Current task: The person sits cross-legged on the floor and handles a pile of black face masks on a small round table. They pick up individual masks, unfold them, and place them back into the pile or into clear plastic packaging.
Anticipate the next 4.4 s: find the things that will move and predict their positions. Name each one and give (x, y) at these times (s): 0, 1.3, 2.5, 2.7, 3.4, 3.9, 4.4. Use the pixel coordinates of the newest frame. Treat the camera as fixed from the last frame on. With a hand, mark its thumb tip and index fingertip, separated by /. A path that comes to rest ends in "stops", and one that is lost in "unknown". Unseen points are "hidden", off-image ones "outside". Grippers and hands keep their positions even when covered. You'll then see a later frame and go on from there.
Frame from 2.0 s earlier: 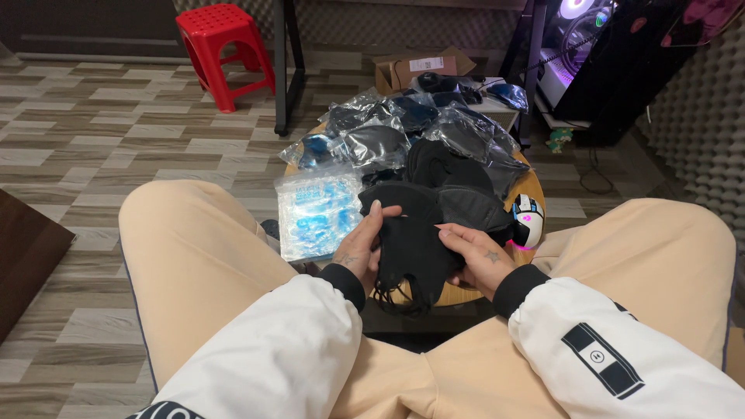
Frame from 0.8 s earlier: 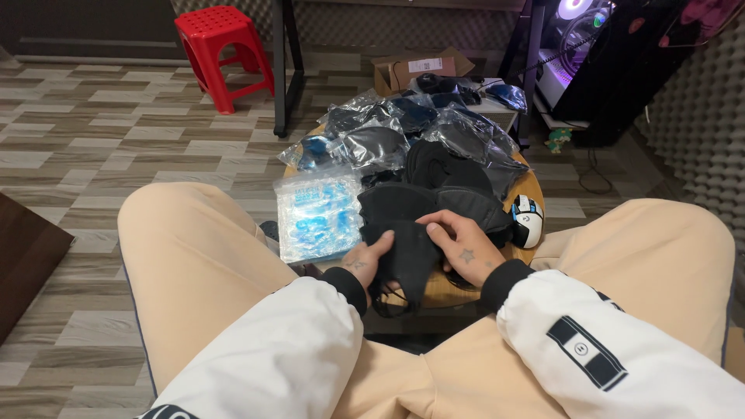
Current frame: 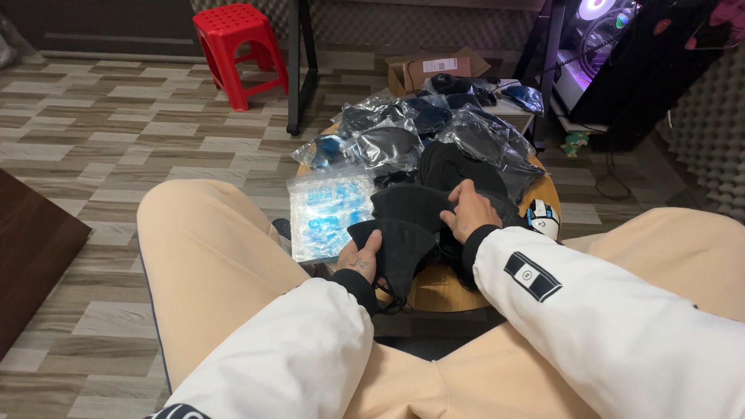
stack of black face masks: (396, 250) (403, 261) (414, 257) (417, 259) (389, 247) stops
black face mask: (487, 207) (418, 238) (417, 252) (419, 256) hidden hidden hidden
black face mask: hidden hidden (488, 211) (488, 211) (488, 211) (497, 211) (426, 208)
left hand: (375, 231)/(363, 239) (392, 226)/(393, 236) (387, 200)/(419, 202) (395, 204)/(417, 215) (361, 226)/(356, 241) (363, 229)/(358, 243) (358, 228)/(352, 241)
right hand: (445, 216)/(454, 202) (453, 237)/(458, 236) (440, 238)/(430, 248) (441, 236)/(432, 247) (433, 229)/(428, 220) (442, 222)/(441, 214) (458, 196)/(455, 190)

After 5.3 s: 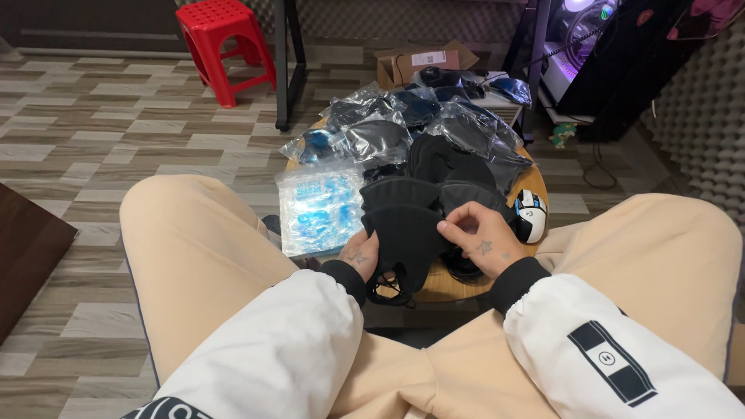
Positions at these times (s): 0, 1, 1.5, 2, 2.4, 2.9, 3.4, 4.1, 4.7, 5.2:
stack of black face masks: (396, 256) (407, 246) (415, 252) (378, 232) (374, 228) (373, 226) (376, 229) (376, 231) (396, 245) (405, 248)
black face mask: (471, 198) (471, 198) (471, 198) (471, 198) (471, 198) (471, 198) (478, 200) (460, 206) (408, 226) (411, 240)
left hand: (359, 220)/(393, 228) (371, 192)/(400, 189) (412, 220)/(395, 233) (353, 215)/(349, 229) (340, 216)/(341, 227) (340, 216)/(341, 227) (346, 215)/(344, 227) (347, 215)/(345, 228) (377, 212)/(383, 216) (398, 201)/(385, 223)
right hand: (443, 226)/(449, 225) (435, 229)/(429, 241) (435, 233)/(432, 238) (436, 212)/(434, 205) (421, 231)/(419, 215) (417, 217)/(412, 208) (430, 198)/(431, 185) (496, 198)/(501, 193) (443, 230)/(450, 229) (444, 231)/(451, 226)

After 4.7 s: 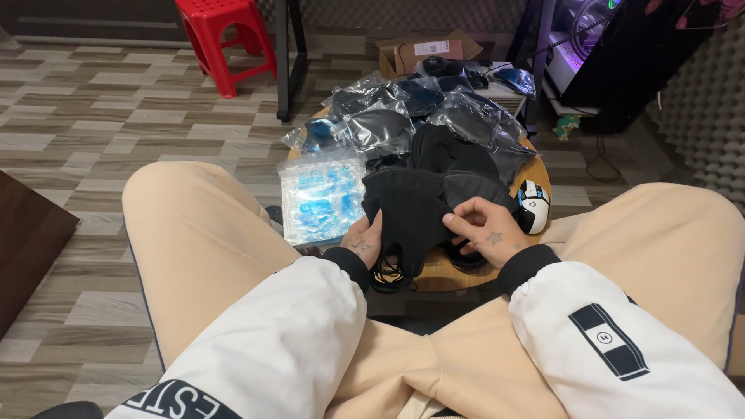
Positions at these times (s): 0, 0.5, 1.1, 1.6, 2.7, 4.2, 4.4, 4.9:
stack of black face masks: (398, 235) (408, 237) (412, 235) (415, 235) (398, 226) stops
black face mask: (411, 215) (413, 228) (414, 232) (417, 233) hidden hidden hidden hidden
left hand: (379, 201)/(385, 207) (401, 190)/(387, 213) (387, 180)/(415, 177) (382, 176)/(413, 183) (375, 204)/(362, 215) (374, 209)/(365, 222) stops
right hand: (446, 220)/(452, 219) (447, 221)/(453, 216) (442, 221)/(433, 231) (445, 217)/(437, 227) (522, 197)/(543, 180) (520, 203)/(529, 175) (520, 204)/(531, 174) (525, 199)/(544, 178)

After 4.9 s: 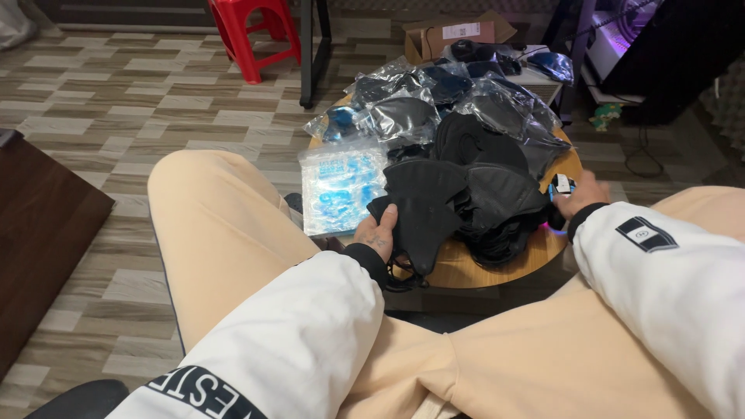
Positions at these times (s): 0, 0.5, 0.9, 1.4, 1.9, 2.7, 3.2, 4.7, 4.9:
stack of black face masks: (418, 227) (411, 219) (412, 221) (406, 219) (415, 232) (434, 236) (433, 234) (400, 213) (398, 214)
black face mask: (504, 190) (504, 190) (504, 187) (463, 171) (426, 226) (435, 232) (434, 230) hidden hidden
left hand: (393, 205)/(388, 212) (384, 199)/(373, 206) (386, 201)/(373, 209) (379, 200)/(369, 209) (398, 197)/(394, 205) (415, 194)/(397, 207) (398, 175)/(424, 176) (369, 202)/(356, 208) (366, 202)/(353, 208)
right hand: (558, 197)/(580, 176) (473, 190)/(486, 171) (451, 193)/(466, 172) (501, 159)/(495, 153) (464, 215)/(465, 212) (459, 217)/(456, 226) (460, 213)/(450, 227) (444, 212)/(439, 199) (443, 215)/(439, 201)

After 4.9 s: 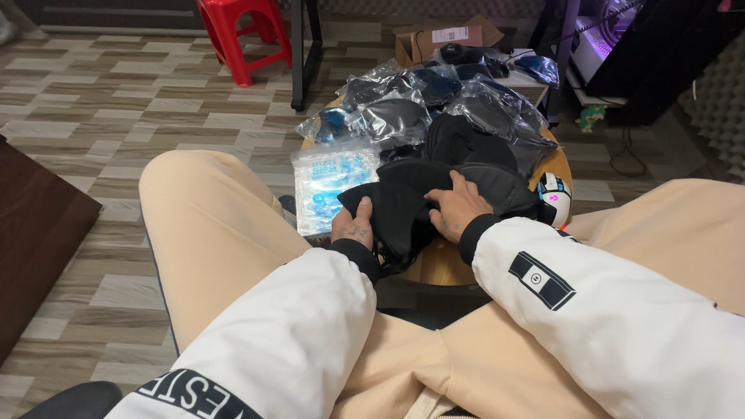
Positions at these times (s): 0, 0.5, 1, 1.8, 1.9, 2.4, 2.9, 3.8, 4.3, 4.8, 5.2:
stack of black face masks: (390, 213) (391, 213) (390, 215) (412, 238) (414, 238) (423, 236) (424, 234) (432, 213) (418, 224) (419, 228) (421, 232)
black face mask: (498, 186) (500, 185) (458, 185) (425, 230) (426, 230) (426, 232) (425, 231) hidden hidden hidden hidden
left hand: (358, 201)/(345, 209) (358, 202)/(344, 209) (357, 200)/(340, 209) (416, 203)/(410, 208) (420, 197)/(412, 210) (409, 189)/(400, 199) (389, 176)/(415, 179) (421, 203)/(413, 196) (408, 202)/(397, 205) (413, 203)/(397, 206) (408, 207)/(401, 209)
right hand: (434, 212)/(430, 199) (450, 185)/(451, 172) (491, 176)/(489, 171) (454, 218)/(459, 217) (454, 219)/(459, 218) (451, 216)/(447, 223) (451, 213)/(444, 227) (439, 214)/(437, 205) (517, 164)/(525, 161) (539, 194)/(557, 178) (543, 202)/(561, 178)

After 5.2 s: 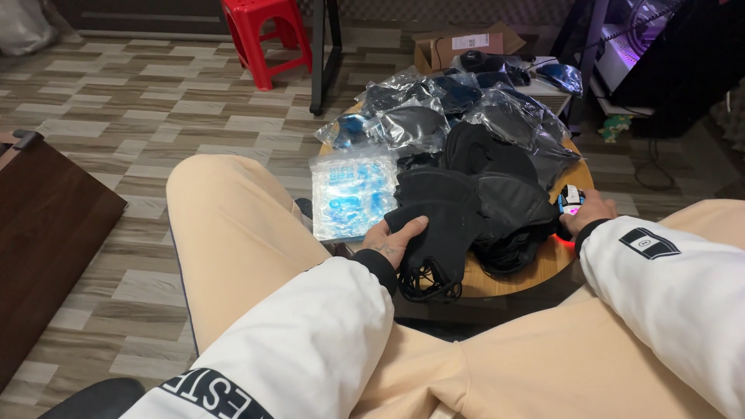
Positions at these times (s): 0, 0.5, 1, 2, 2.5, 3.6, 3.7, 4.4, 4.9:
stack of black face masks: (435, 244) (435, 245) (435, 245) (436, 245) (435, 245) (434, 245) (435, 245) (479, 207) (503, 202)
left hand: (424, 219)/(416, 219) (423, 219)/(414, 220) (423, 218)/(414, 219) (423, 220)/(415, 220) (423, 219)/(414, 220) (422, 218)/(414, 222) (421, 217)/(412, 221) (455, 193)/(441, 189) (348, 188)/(330, 184)
right hand: (563, 217)/(582, 193) (564, 220)/(586, 194) (566, 220)/(585, 193) (561, 220)/(590, 194) (561, 220)/(591, 195) (563, 216)/(583, 190) (562, 216)/(584, 191) (475, 194)/(502, 187) (509, 198)/(515, 189)

